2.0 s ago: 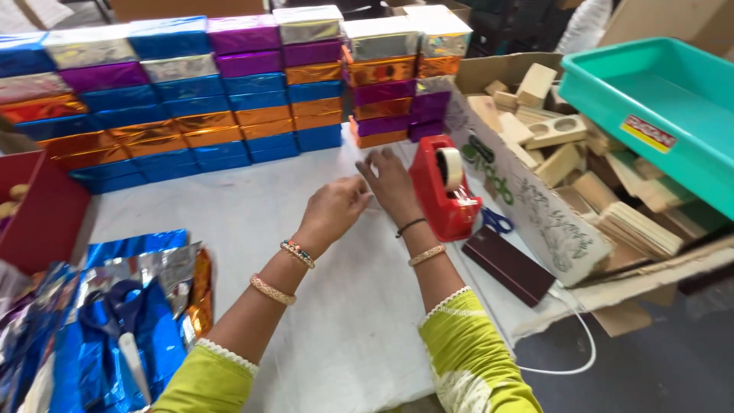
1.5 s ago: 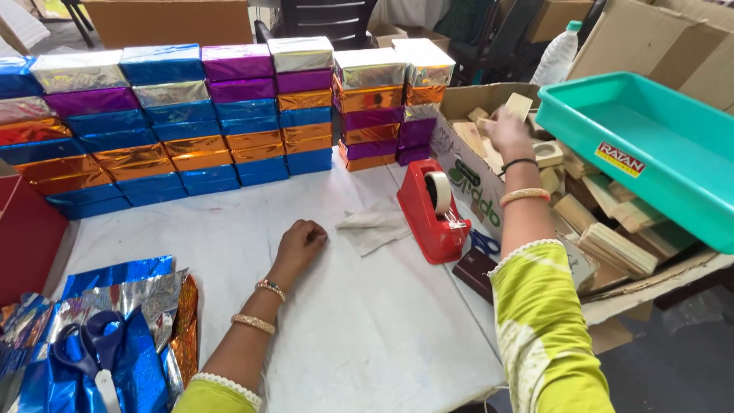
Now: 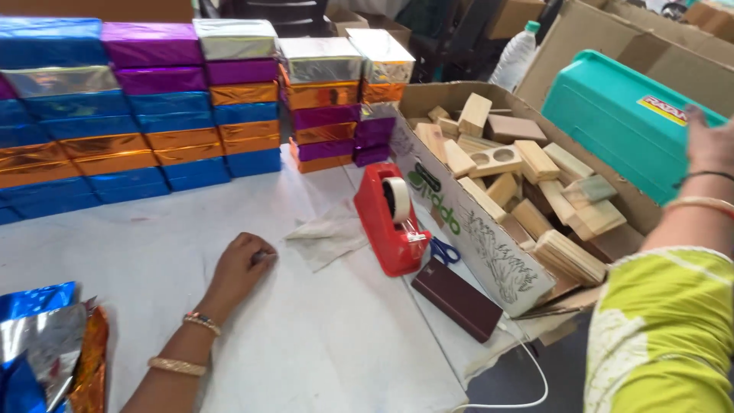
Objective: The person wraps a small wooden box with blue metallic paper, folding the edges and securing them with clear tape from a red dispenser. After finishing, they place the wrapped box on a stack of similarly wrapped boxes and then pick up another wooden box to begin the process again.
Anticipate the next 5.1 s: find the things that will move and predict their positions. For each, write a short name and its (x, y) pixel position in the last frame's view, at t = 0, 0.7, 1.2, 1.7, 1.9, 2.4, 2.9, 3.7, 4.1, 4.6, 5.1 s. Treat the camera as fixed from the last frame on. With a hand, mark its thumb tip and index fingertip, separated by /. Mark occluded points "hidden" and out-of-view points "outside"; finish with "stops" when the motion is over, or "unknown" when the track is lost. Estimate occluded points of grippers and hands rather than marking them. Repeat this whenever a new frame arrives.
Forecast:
teal plastic tray: (631, 124) (617, 92) (603, 98) (569, 96) stops
small hinged wooden box: (515, 128) (515, 128) (515, 128) (515, 128) (515, 128) (495, 110) (502, 117) (508, 112) (517, 100) (449, 102) (262, 240)
left hand: (272, 259)/(272, 255) (268, 256)/(268, 251) (269, 256)/(270, 250) (272, 255)/(271, 249) (271, 255)/(271, 251) (270, 256)/(270, 249) (270, 257)/(270, 251) (270, 258)/(270, 251) (271, 257)/(270, 251) (280, 260)/(281, 253) (286, 254)/(270, 220)
right hand: (680, 118)/(718, 123) (682, 87)/(700, 96) (640, 114)/(676, 95) (513, 110)/(505, 101) (494, 123)/(486, 114) (491, 125)/(495, 117) (512, 124)/(496, 118) (507, 137)/(495, 123) (532, 106)/(523, 89) (458, 88)/(460, 55) (298, 234)/(278, 201)

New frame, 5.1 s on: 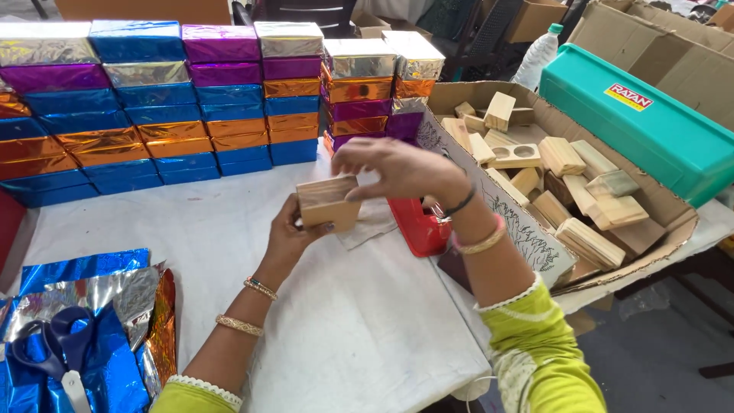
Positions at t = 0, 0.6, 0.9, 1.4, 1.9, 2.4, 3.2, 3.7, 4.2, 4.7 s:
small hinged wooden box: (328, 203) (326, 230) (317, 236) (310, 233) (306, 230) (302, 238) (294, 220) (272, 215) (307, 231) (254, 203)
white wiping cloth: (367, 227) (367, 227) (367, 227) (365, 205) (355, 136) (286, 199) (305, 184) (281, 164) (309, 187) (306, 215)
left hand: (331, 227)/(317, 197) (306, 241)/(311, 214) (280, 237)/(303, 217) (288, 219)/(284, 211) (286, 214)/(280, 205) (283, 213)/(280, 204) (270, 197)/(272, 184) (245, 193)/(251, 190) (285, 199)/(295, 194) (214, 203)/(223, 207)
right hand: (355, 201)/(339, 173) (502, 157)/(509, 145) (415, 167)/(411, 154) (359, 201)/(362, 196) (372, 139)/(375, 135) (292, 203)/(291, 183) (311, 194)/(304, 173) (295, 207)/(283, 188) (331, 183)/(301, 195) (315, 188)/(303, 191)

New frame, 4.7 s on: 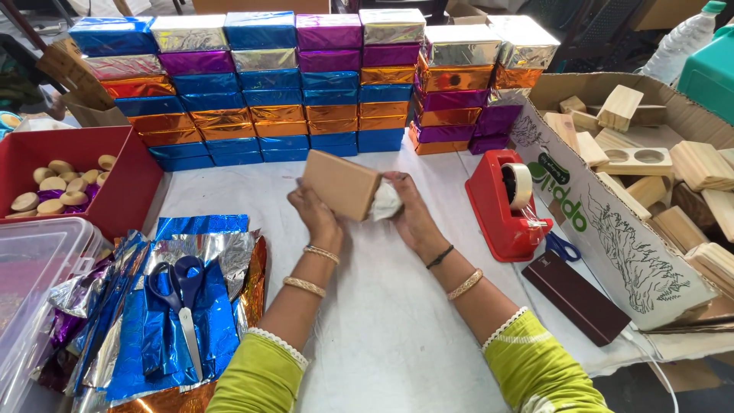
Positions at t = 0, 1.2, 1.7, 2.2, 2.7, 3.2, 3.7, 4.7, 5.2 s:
small hinged wooden box: (341, 185) (374, 184) (396, 167) (387, 207) (395, 213) (392, 217) (398, 204) (384, 207) (382, 199)
white wiping cloth: (387, 201) (419, 172) (410, 206) (437, 179) (417, 203) (420, 203) (422, 203) (433, 201) (357, 210)
left hand: (305, 181)/(313, 186) (355, 187)/(350, 190) (383, 186)/(362, 170) (359, 191)/(368, 186) (384, 246)/(388, 201) (383, 240)/(386, 206) (392, 237)/(392, 189) (357, 184)/(356, 208) (353, 184)/(346, 192)
right hand: (398, 176)/(386, 177) (382, 188)/(375, 175) (412, 190)/(399, 182) (433, 173)/(432, 170) (409, 239)/(406, 190) (411, 239)/(405, 189) (406, 238)/(407, 181) (420, 213)/(427, 178) (358, 219)/(353, 219)

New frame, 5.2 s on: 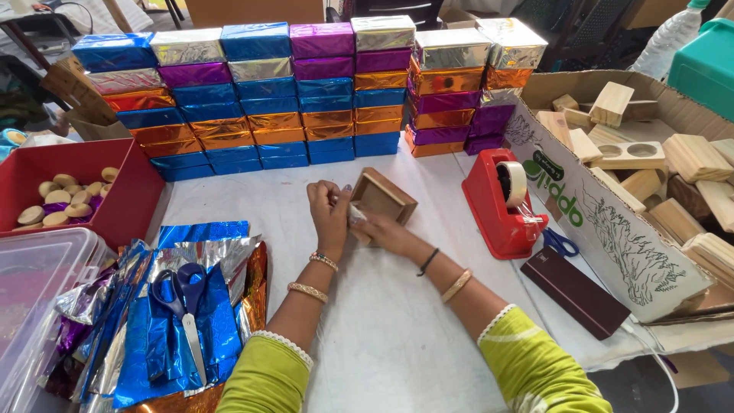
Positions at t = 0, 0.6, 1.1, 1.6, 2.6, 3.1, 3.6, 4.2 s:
small hinged wooden box: (380, 202) (385, 240) (388, 241) (394, 239) (368, 221) (371, 214) (363, 212) (383, 217)
white wiping cloth: (356, 215) (377, 224) (377, 213) (408, 175) (402, 216) (358, 221) (378, 229) (434, 257)
left hand: (351, 188)/(344, 196) (363, 200)/(355, 185) (366, 199)/(360, 191) (367, 200)/(363, 187) (340, 189)/(331, 180) (334, 191)/(330, 182) (333, 189)/(331, 183) (351, 186)/(351, 177)
right hand: (357, 223)/(353, 223) (388, 225)/(371, 208) (395, 238)/(377, 226) (414, 196)/(401, 183) (405, 227)/(406, 225) (359, 238)/(354, 222) (406, 236)/(394, 225) (413, 248)/(394, 225)

